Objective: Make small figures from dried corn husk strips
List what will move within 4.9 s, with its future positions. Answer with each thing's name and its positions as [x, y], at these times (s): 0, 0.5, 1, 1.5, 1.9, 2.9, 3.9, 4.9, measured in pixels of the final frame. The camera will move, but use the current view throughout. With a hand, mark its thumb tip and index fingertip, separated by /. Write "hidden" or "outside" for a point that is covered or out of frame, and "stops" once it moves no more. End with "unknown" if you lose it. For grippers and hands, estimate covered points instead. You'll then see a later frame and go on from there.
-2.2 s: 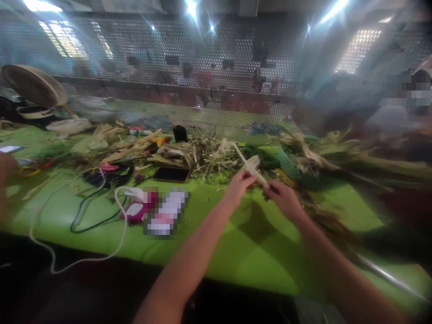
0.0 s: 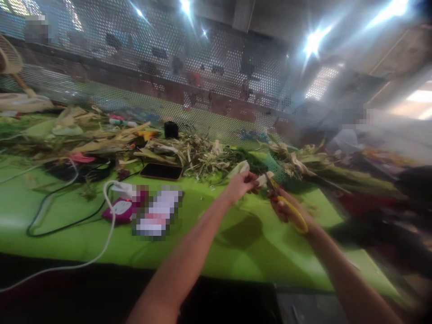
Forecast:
narrow corn husk strip: [263, 179] [255, 177] [264, 183] [253, 164] [268, 171] [260, 166] [258, 168] [254, 182]
left hand: [263, 182]/[256, 182] [257, 180]/[253, 177] [259, 182]/[260, 185] [261, 181]/[257, 184] [256, 192]/[258, 195] [261, 186]/[257, 188] [256, 189]/[255, 190] [243, 181]/[243, 181]
right hand: [277, 202]/[270, 196] [283, 212]/[282, 207] [271, 182]/[269, 191] [263, 186]/[263, 192] [261, 188]/[265, 188] [263, 187]/[263, 190] [260, 191]/[260, 193] [263, 193]/[265, 193]

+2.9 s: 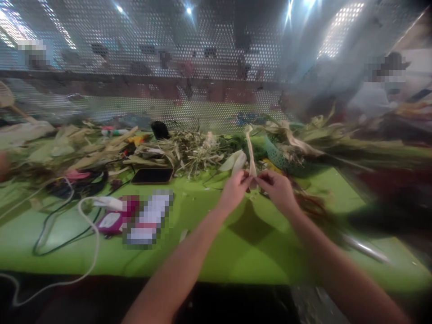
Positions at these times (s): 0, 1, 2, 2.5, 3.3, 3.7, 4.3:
narrow corn husk strip: [251, 155] [250, 157] [246, 174] [251, 167] [261, 153] [260, 154] [274, 159]
left hand: [254, 178]/[251, 180] [250, 182]/[250, 182] [236, 173]/[235, 173] [213, 166]/[213, 167] [250, 177]/[250, 181] [254, 178]/[256, 183] [259, 185]/[260, 185]

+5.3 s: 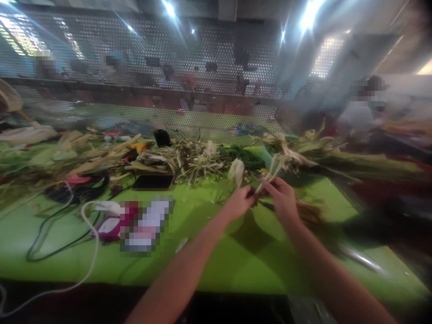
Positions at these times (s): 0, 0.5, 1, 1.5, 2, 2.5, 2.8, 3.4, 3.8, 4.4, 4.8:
wide dried corn husk: [236, 172] [236, 172] [236, 172] [235, 176] [246, 155] [232, 162] [223, 164] [214, 157] [237, 164] [239, 163] [242, 167]
narrow corn husk strip: [269, 174] [210, 157] [206, 162] [218, 163] [194, 146] [216, 158] [212, 161] [201, 152] [221, 158] [214, 163] [214, 163]
left hand: [259, 197]/[258, 200] [219, 176]/[221, 174] [221, 181]/[217, 183] [219, 181]/[215, 182] [216, 161]/[216, 167] [236, 176]/[233, 183] [228, 173]/[226, 179] [218, 165]/[216, 172] [233, 174]/[232, 177] [242, 181]/[240, 184] [241, 183]/[238, 186]
right hand: [263, 181]/[264, 186] [248, 190]/[246, 188] [245, 180]/[239, 179] [252, 170]/[249, 170] [252, 171]/[257, 174] [244, 178]/[245, 181] [255, 174]/[256, 176] [249, 175]/[254, 164] [238, 183]/[244, 186] [242, 182]/[247, 184] [244, 185]/[247, 189]

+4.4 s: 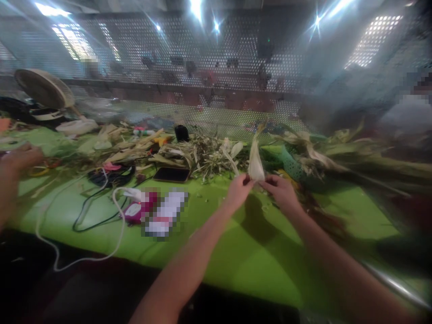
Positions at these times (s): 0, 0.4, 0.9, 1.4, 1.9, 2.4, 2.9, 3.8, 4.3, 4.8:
wide dried corn husk: [256, 163] [258, 167] [258, 172] [127, 148] [255, 167] [227, 158] [251, 160] [254, 167] [254, 168] [246, 155]
left hand: [257, 181]/[255, 184] [256, 183]/[253, 186] [260, 179]/[258, 182] [180, 149]/[178, 143] [256, 177]/[261, 182] [230, 168]/[234, 168] [251, 178]/[247, 177] [253, 186]/[254, 185] [247, 187]/[250, 186] [242, 166]/[241, 170]
right hand: [258, 182]/[262, 185] [259, 185]/[262, 190] [262, 184]/[265, 188] [268, 175]/[273, 180] [253, 185]/[259, 185] [258, 184]/[262, 187] [261, 177]/[264, 183] [260, 187]/[258, 187] [258, 188]/[257, 190] [267, 181]/[265, 183]

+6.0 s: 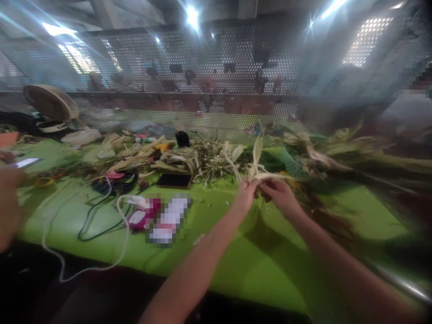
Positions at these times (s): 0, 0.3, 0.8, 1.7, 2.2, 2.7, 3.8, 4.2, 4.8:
yellow-handled scissors: hidden hidden hidden hidden [302, 218] [302, 218] hidden hidden [301, 207]
wide dried corn husk: [255, 167] [249, 166] [231, 158] [258, 185] [256, 188] [254, 190] [254, 187] [254, 184] [260, 190]
left hand: [259, 180]/[258, 181] [254, 179]/[254, 179] [241, 170]/[242, 173] [276, 199]/[277, 201] [260, 188]/[260, 194] [260, 183]/[261, 188] [258, 182]/[258, 190] [260, 181]/[261, 186] [266, 184]/[267, 191]
right hand: [258, 184]/[260, 186] [253, 187]/[257, 185] [259, 178]/[257, 173] [271, 187]/[272, 191] [269, 183]/[268, 181] [266, 184]/[266, 184] unknown

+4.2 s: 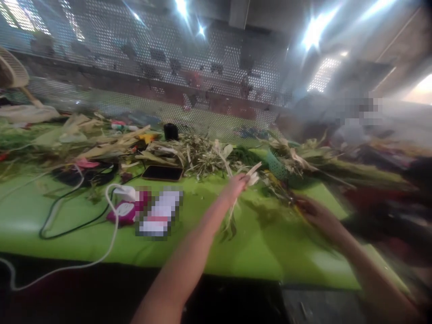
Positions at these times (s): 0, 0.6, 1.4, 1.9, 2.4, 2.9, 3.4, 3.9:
yellow-handled scissors: hidden [286, 197] [287, 199] [288, 213] [288, 213] [288, 213] [288, 213] hidden
wide dried corn husk: [246, 179] [252, 184] [246, 180] [251, 182] [254, 182] [257, 183] [256, 184] [262, 154]
left hand: [251, 176]/[252, 181] [258, 179]/[258, 185] [253, 173]/[253, 177] [259, 180]/[257, 182] [257, 183]/[258, 188] [257, 185]/[257, 196] [247, 179]/[248, 175] [247, 172]/[248, 174]

